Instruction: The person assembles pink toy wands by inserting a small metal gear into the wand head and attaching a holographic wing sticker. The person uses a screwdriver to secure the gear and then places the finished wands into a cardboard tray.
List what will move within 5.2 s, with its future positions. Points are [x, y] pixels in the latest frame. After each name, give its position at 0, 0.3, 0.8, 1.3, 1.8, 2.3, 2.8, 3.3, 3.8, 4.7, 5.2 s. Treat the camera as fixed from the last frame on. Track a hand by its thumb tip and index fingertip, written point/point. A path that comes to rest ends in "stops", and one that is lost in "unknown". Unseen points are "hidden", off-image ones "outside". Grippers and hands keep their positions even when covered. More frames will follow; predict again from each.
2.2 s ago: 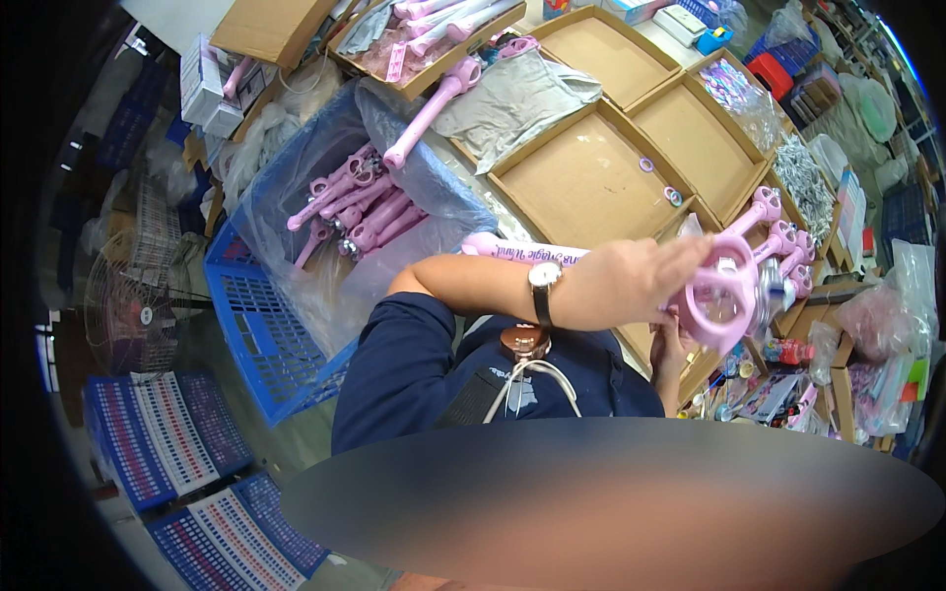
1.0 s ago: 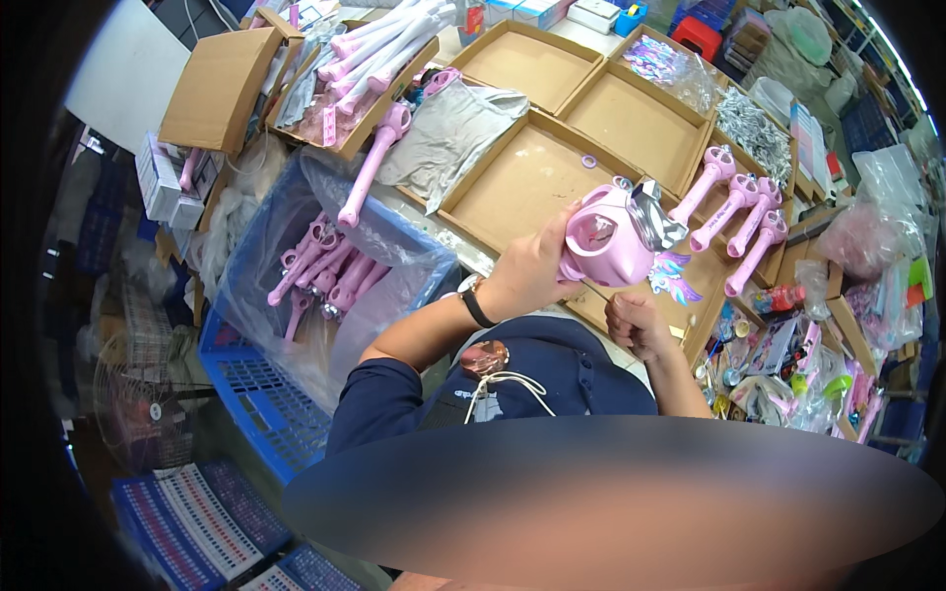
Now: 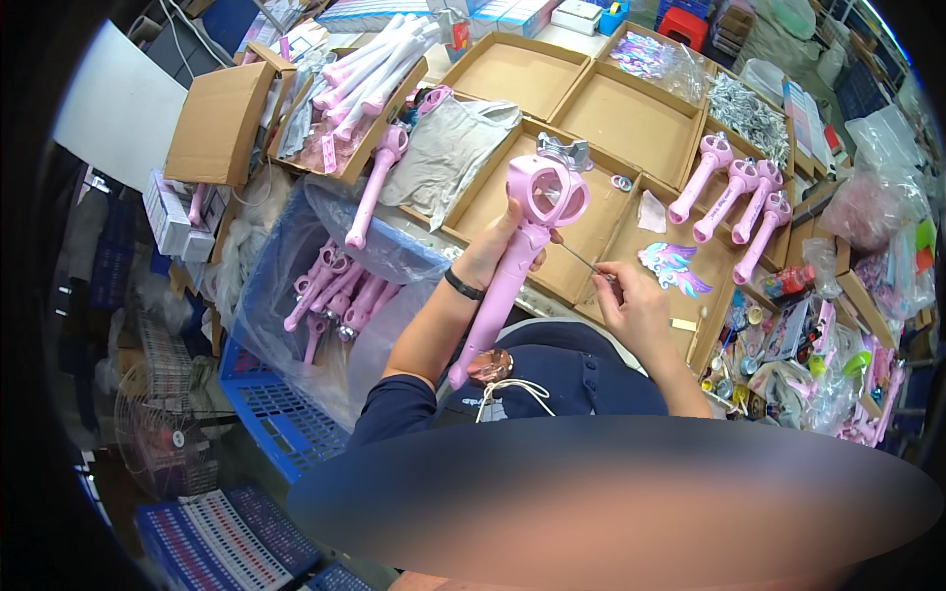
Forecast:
pink toy wand with silver crown: [523, 248] [528, 252] [562, 294] [548, 301] [544, 320] [506, 201] [560, 196] [557, 204] [542, 199] [545, 189] [557, 198]
small screwdriver: [591, 266] [594, 269] hidden hidden hidden [620, 261] [610, 287] [638, 256] [650, 233] [619, 267] [612, 281]
left hand: [505, 197]/[551, 220] [518, 209]/[552, 225] [557, 322]/[537, 235] [529, 283]/[526, 242] [544, 316]/[556, 269] [453, 197]/[528, 149] [577, 211]/[569, 182] [574, 225]/[571, 187] [555, 223]/[556, 190] [484, 181]/[553, 128] [569, 214]/[575, 187]
right hand: [599, 282]/[605, 273] [599, 283]/[606, 274] [607, 294]/[595, 295] [602, 295]/[591, 306] [592, 305]/[589, 323] [582, 301]/[606, 280] [568, 303]/[594, 289] [587, 283]/[611, 259] [614, 233]/[626, 236] [566, 298]/[595, 283] [568, 303]/[597, 290]

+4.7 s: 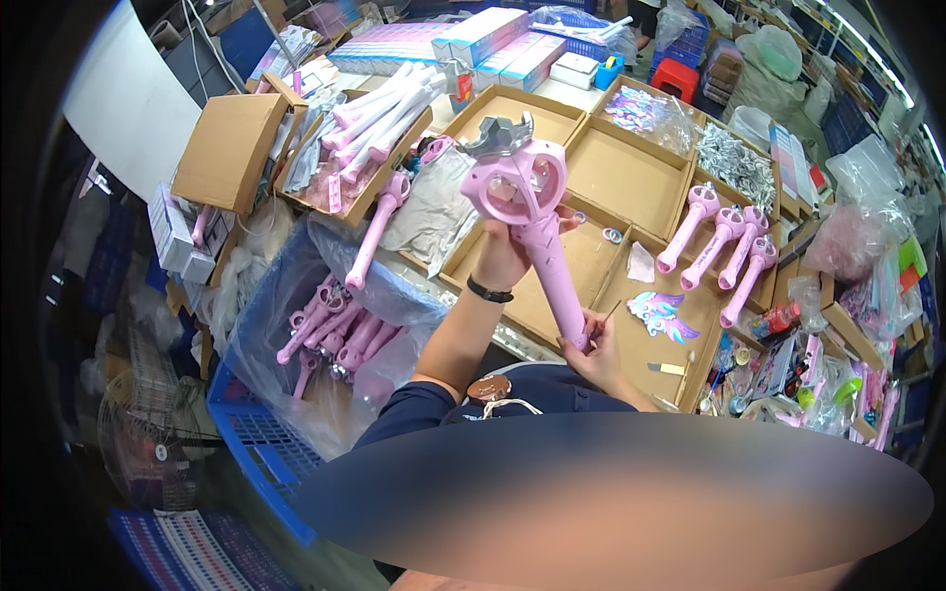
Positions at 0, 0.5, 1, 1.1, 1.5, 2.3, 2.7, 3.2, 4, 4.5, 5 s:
pink toy wand with silver crown: [541, 241] [551, 250] [544, 251] [545, 253] [551, 259] [577, 262] [556, 263] [551, 266] [519, 246] [496, 253] [541, 281]
small screwdriver: [609, 315] [602, 328] [599, 327] [598, 330] hidden hidden hidden hidden [610, 350] [610, 350] hidden
holographic wing piece: [662, 315] [662, 315] [662, 315] [662, 315] [662, 315] [662, 315] [662, 315] [662, 315] [662, 315] [659, 302] [652, 263]
left hand: [487, 231]/[550, 183] [562, 264]/[568, 239] [555, 263]/[563, 229] [558, 269]/[560, 232] [519, 222]/[521, 190] [505, 212]/[496, 192] [530, 224]/[507, 207] [525, 252]/[547, 219] [528, 254]/[530, 222] [466, 210]/[524, 204] [521, 224]/[579, 247]
right hand: [558, 344]/[586, 329] [560, 349]/[587, 337] [561, 351]/[583, 325] [560, 352]/[583, 327] [571, 361]/[598, 339] [585, 348]/[602, 328] [582, 354]/[598, 321] [574, 358]/[593, 338] [637, 312]/[635, 321] [640, 298]/[638, 297] [598, 277]/[601, 272]

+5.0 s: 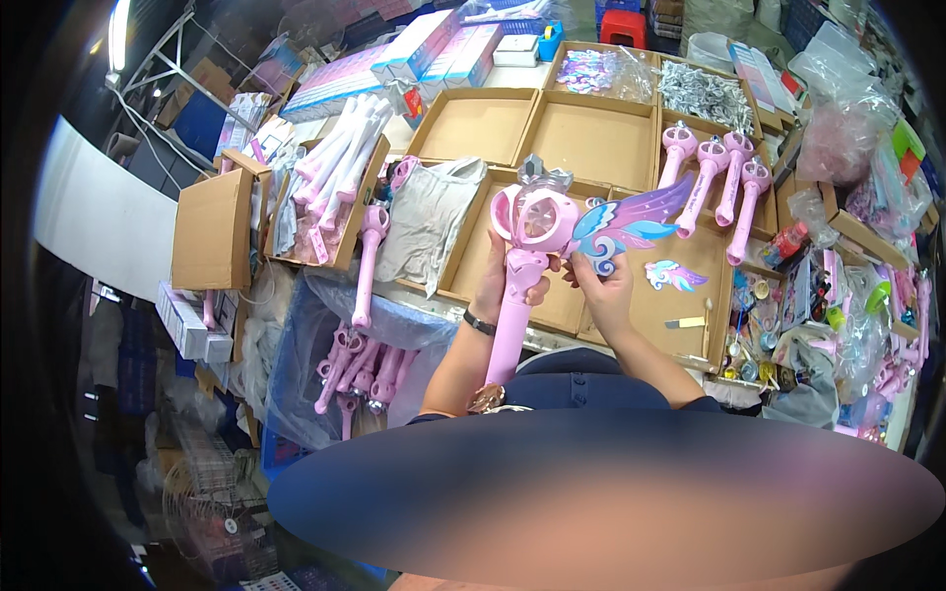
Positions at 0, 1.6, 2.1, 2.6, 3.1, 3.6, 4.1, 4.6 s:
pink toy wand with silver crown: [520, 278] [533, 282] [547, 290] [542, 287] [527, 281] [539, 222] [531, 240] [669, 209]
holographic wing piece: [624, 229] [651, 260] [659, 256] [654, 254] [642, 268] [623, 313] stops
left hand: [484, 228]/[550, 233] [514, 242]/[545, 256] [574, 282]/[561, 259] [570, 284]/[554, 254] [545, 269]/[539, 251] [563, 245]/[559, 219] [475, 216]/[516, 191] [530, 312]/[526, 302]
right hand: [575, 258]/[578, 252] [590, 262]/[579, 271] [600, 263]/[586, 280] [595, 256]/[582, 279] [607, 276]/[591, 281] [562, 323]/[570, 297] [576, 342]/[578, 316] [647, 278]/[657, 271]

